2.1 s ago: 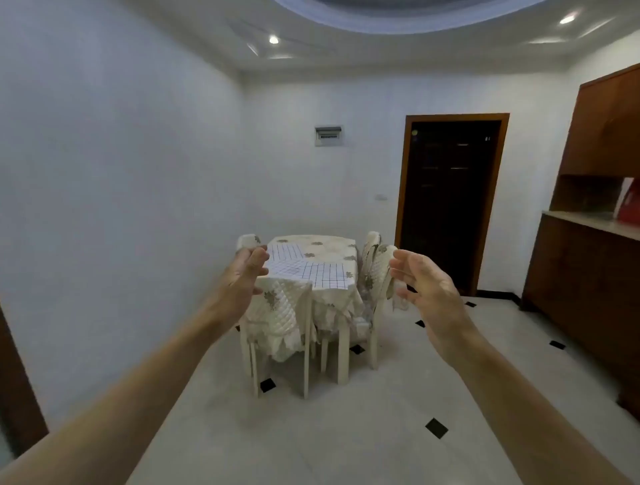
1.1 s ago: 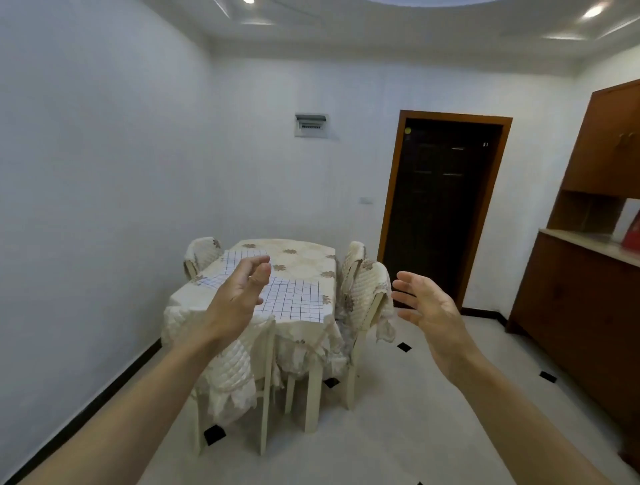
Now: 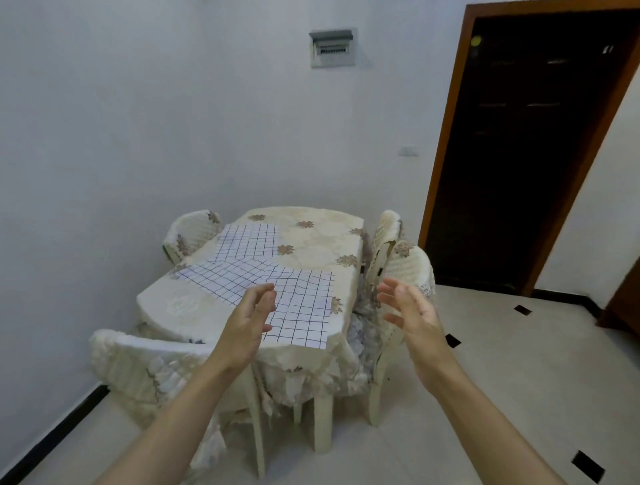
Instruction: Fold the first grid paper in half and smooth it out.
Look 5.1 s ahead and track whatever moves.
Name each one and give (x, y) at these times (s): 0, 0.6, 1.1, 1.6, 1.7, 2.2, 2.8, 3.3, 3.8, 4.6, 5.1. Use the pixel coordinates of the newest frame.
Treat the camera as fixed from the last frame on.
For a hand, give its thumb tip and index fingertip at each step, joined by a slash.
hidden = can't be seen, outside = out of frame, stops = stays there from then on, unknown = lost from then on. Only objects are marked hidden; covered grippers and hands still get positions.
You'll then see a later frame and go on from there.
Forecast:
white grid paper: (297, 305) (297, 305) (297, 305) (297, 305) (297, 305) (288, 305) (288, 305) (293, 301) (298, 301) (302, 292) (303, 290)
left hand: (270, 293)/(277, 283) (260, 259)/(265, 262) (271, 271)/(272, 276) (281, 287)/(280, 294) (281, 291)/(280, 297) (289, 335)/(285, 323) (283, 351)/(283, 335) (257, 342)/(262, 329) (250, 326)/(250, 322) (260, 284)/(260, 281) (264, 272)/(265, 270)
right hand: (396, 287)/(382, 278) (332, 255)/(327, 251) (334, 274)/(329, 272) (329, 290)/(325, 288) (325, 291)/(322, 291) (304, 344)/(312, 333) (315, 336)/(313, 336) (324, 324)/(322, 323) (333, 317)/(333, 317) (343, 275)/(343, 275) (340, 262)/(341, 265)

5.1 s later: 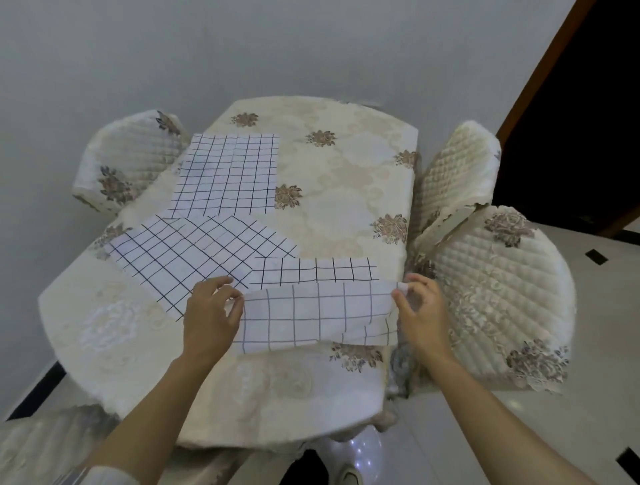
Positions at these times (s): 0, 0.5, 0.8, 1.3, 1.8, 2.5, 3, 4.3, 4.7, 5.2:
white grid paper: (316, 308) (322, 301) (317, 299) (317, 302) (316, 305) (318, 306) (317, 306) (307, 304) (309, 301) (296, 298)
left hand: (238, 303)/(238, 300) (251, 257)/(249, 255) (253, 253)/(251, 250) (266, 276)/(260, 264) (304, 322)/(303, 297) (294, 312)/(284, 282) (286, 329)/(279, 304) (362, 337)/(350, 319) (377, 341)/(360, 320) (345, 335)/(344, 331)
right hand: (395, 290)/(395, 295) (386, 251)/(390, 261) (380, 246)/(382, 251) (369, 262)/(375, 251) (310, 313)/(310, 286) (335, 315)/(344, 284) (348, 326)/(361, 292) (393, 344)/(378, 322) (383, 330)/(384, 328) (358, 324)/(355, 316)

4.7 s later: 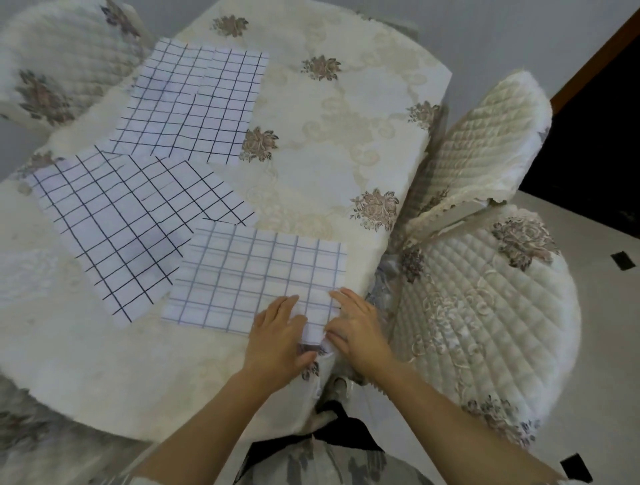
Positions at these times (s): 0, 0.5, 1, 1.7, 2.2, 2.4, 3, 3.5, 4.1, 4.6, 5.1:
white grid paper: (260, 280) (234, 283) (210, 328) (174, 355) (172, 325) (175, 317) (181, 300) (185, 302) (186, 303) (194, 304) (188, 301)
left hand: (315, 353)/(304, 322) (274, 343)/(271, 341) (202, 415)/(197, 423) (132, 442)/(119, 456) (105, 370)/(100, 375) (100, 343)/(98, 344) (109, 304)/(108, 306) (117, 304)/(114, 306) (175, 350)/(167, 337) (167, 366)/(162, 363) (201, 361)/(199, 328)
right hand: (327, 338)/(328, 337) (292, 334)/(291, 323) (299, 348)/(290, 341) (260, 363)/(263, 360) (231, 290)/(233, 295) (225, 273)/(229, 277) (218, 248)/(224, 250) (219, 248)/(224, 246) (218, 323)/(208, 307) (244, 335)/(234, 316) (214, 346)/(202, 320)

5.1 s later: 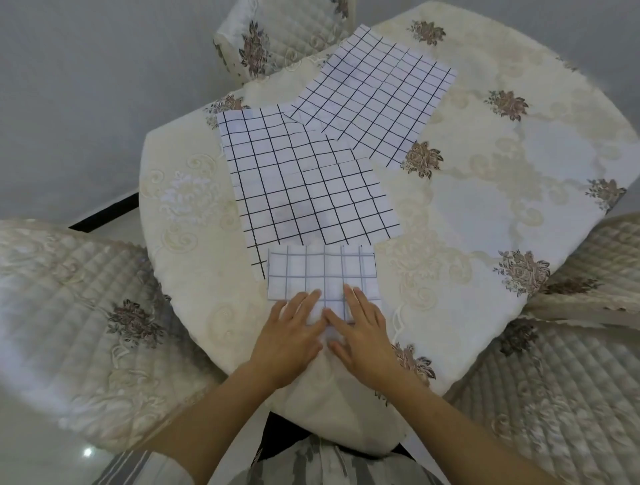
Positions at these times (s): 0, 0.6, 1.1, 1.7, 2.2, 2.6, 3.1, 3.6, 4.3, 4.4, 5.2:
white grid paper: (323, 285) (322, 284) (322, 284) (321, 285) (321, 284) (320, 283) (324, 282) (338, 294) (336, 317) (339, 317) (354, 338)
left hand: (317, 345)/(324, 314) (317, 349)/(322, 324) (311, 346)/(317, 317) (269, 346)/(283, 303) (254, 332)/(282, 294) (266, 334)/(283, 311) (273, 310)/(278, 307) (330, 341)/(330, 332) (275, 362)/(318, 288) (274, 347)/(316, 280) (295, 319)/(324, 325)
right hand: (331, 337)/(329, 307) (343, 318)/(345, 297) (353, 320)/(354, 299) (360, 318)/(352, 298) (327, 325)/(344, 298) (327, 326)/(344, 297) (328, 327)/(344, 296) (343, 334)/(339, 321) (357, 352)/(353, 341) (363, 354)/(359, 345) (378, 374)/(374, 364)

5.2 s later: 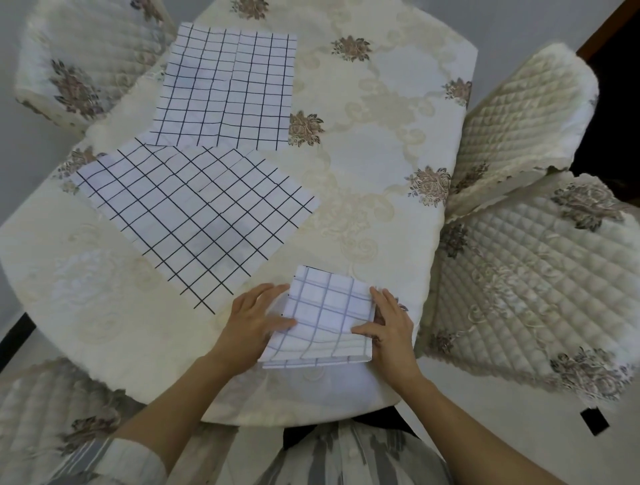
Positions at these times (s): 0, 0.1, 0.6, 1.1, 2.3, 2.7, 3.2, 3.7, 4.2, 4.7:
white grid paper: (325, 318) (327, 313) (334, 300) stops
left hand: (264, 333)/(292, 323) (265, 337)/(293, 321) (294, 310)/(283, 319) (295, 306)/(288, 317) (318, 318)/(313, 279) (307, 306)/(303, 266) (312, 300)/(304, 258) (316, 337)/(340, 299) (331, 354)/(349, 321) (286, 341)/(290, 318)
right hand: (361, 336)/(353, 329) (364, 338)/(358, 331) (367, 334)/(371, 345) (367, 334)/(371, 344) (353, 320)/(370, 283) (363, 321)/(381, 284) (364, 322)/(380, 284) (360, 335)/(372, 289) stops

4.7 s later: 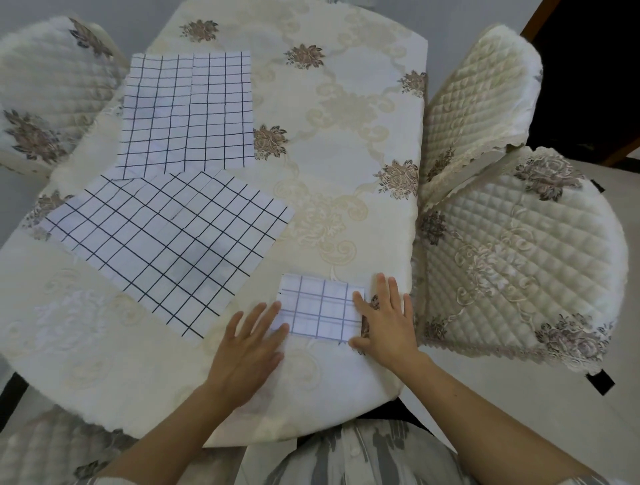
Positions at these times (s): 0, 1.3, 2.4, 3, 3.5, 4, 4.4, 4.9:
white grid paper: (321, 309) (326, 305) (420, 284) (612, 251) outside outside outside outside
left hand: (277, 353)/(279, 330) (294, 318)/(296, 322) (384, 273)/(377, 270) (597, 243)/(555, 179) (622, 165)/(576, 110) outside outside outside
right hand: (349, 337)/(357, 290) (345, 340)/(347, 304) (468, 261)/(466, 267) outside outside outside outside outside

